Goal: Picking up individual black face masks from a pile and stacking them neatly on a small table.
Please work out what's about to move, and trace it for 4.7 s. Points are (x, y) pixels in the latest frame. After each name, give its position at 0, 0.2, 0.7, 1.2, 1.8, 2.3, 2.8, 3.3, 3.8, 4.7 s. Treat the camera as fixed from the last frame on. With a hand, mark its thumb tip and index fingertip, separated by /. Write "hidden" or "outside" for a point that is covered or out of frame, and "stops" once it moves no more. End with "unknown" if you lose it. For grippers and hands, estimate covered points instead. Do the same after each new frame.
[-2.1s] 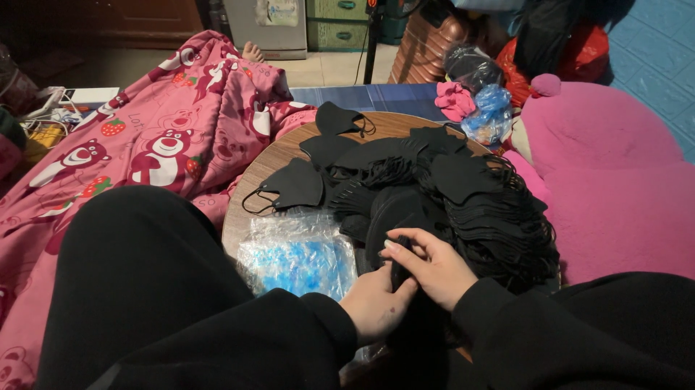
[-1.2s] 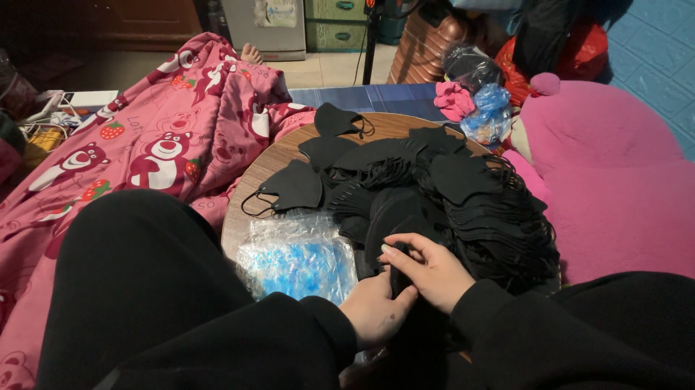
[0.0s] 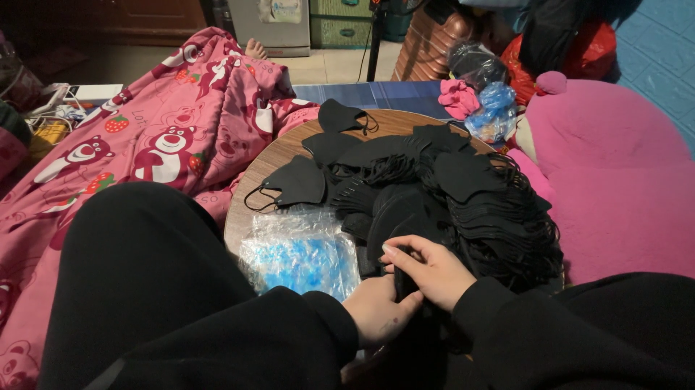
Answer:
left hand: (414, 297)/(398, 313) (414, 296)/(399, 315) (414, 297)/(397, 316) (415, 297)/(397, 312) (416, 299)/(408, 312) (418, 304)/(389, 287) (418, 305)/(389, 291) (418, 304)/(394, 301) (418, 305)/(390, 297) (418, 304)/(389, 290)

